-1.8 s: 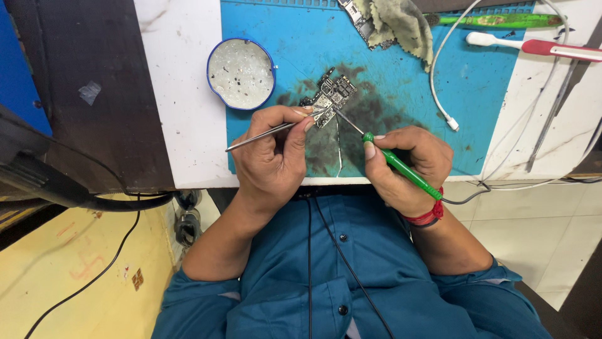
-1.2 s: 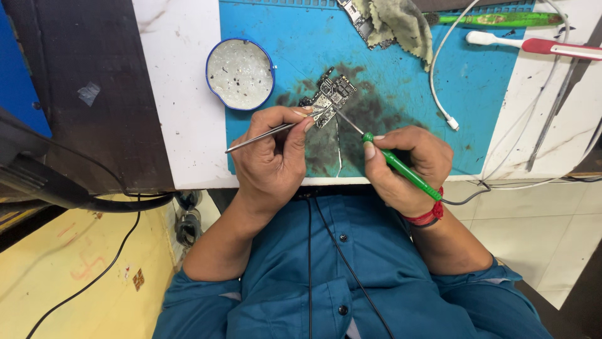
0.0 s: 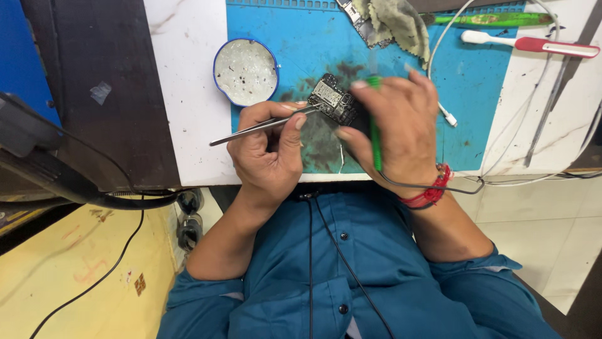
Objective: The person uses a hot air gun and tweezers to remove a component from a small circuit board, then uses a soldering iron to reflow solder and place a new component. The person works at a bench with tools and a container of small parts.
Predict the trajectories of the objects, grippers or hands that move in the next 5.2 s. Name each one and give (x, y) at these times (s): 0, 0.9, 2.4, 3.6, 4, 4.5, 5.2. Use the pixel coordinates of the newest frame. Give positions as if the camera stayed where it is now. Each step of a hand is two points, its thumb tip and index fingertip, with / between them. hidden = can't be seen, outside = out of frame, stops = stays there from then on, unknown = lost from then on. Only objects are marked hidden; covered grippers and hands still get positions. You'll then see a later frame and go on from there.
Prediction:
green soldering iron: (375, 118) (387, 154) (386, 154) (386, 153) (386, 153) (386, 153) (393, 145)
right hand: (346, 132)/(367, 89) (370, 143)/(379, 138) (368, 143)/(376, 139) (368, 142)/(376, 139) (370, 142)/(378, 138) (368, 144)/(378, 141) (377, 138)/(378, 127)

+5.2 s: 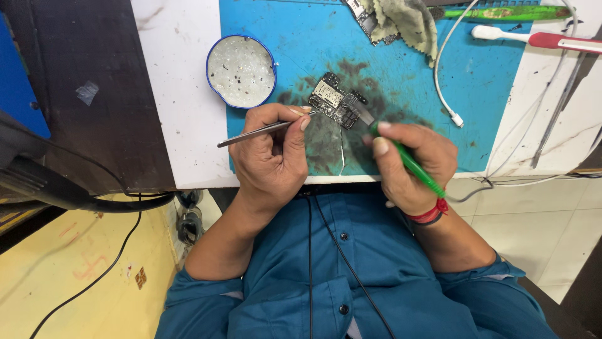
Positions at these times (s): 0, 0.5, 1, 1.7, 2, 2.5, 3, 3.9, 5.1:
green soldering iron: (395, 146) (372, 135) (392, 135) (389, 144) (387, 144) (384, 145) (384, 143) (385, 149) (384, 155)
right hand: (378, 138)/(380, 127) (339, 139)/(354, 116) (382, 146)/(394, 118) (376, 135)/(388, 132) (374, 136)/(386, 134) (365, 129)/(375, 127) (368, 134)/(376, 131) (370, 139)/(378, 137) (361, 141)/(372, 135)

